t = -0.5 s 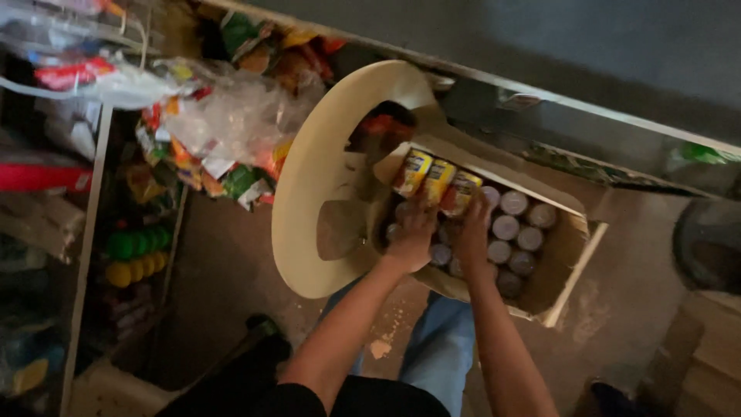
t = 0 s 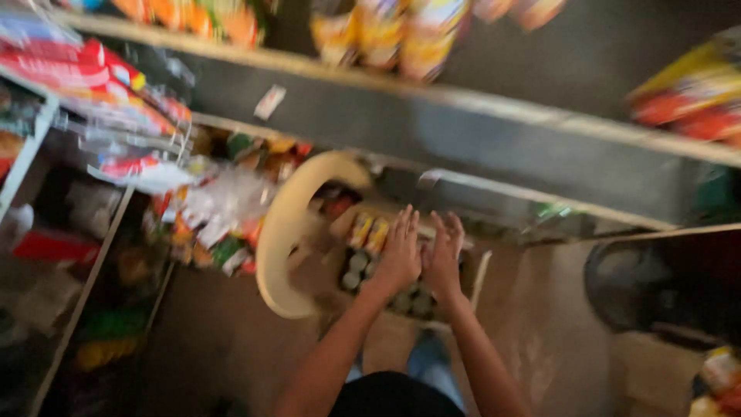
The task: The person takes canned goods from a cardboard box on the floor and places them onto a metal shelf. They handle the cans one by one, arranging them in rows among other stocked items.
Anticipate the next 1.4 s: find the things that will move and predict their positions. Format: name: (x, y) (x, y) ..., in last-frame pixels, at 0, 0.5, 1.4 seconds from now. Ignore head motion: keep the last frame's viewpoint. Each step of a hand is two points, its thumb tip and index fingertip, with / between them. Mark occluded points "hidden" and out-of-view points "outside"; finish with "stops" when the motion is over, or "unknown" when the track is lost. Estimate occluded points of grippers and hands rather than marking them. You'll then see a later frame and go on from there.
small yellow and red can: (425, 253) (659, 179) (501, 223)
left hand: (421, 246)/(415, 214) (686, 150)/(706, 69) (507, 238)/(476, 200)
right hand: (428, 240)/(435, 214) (628, 197)/(666, 139) (483, 266)/(548, 202)

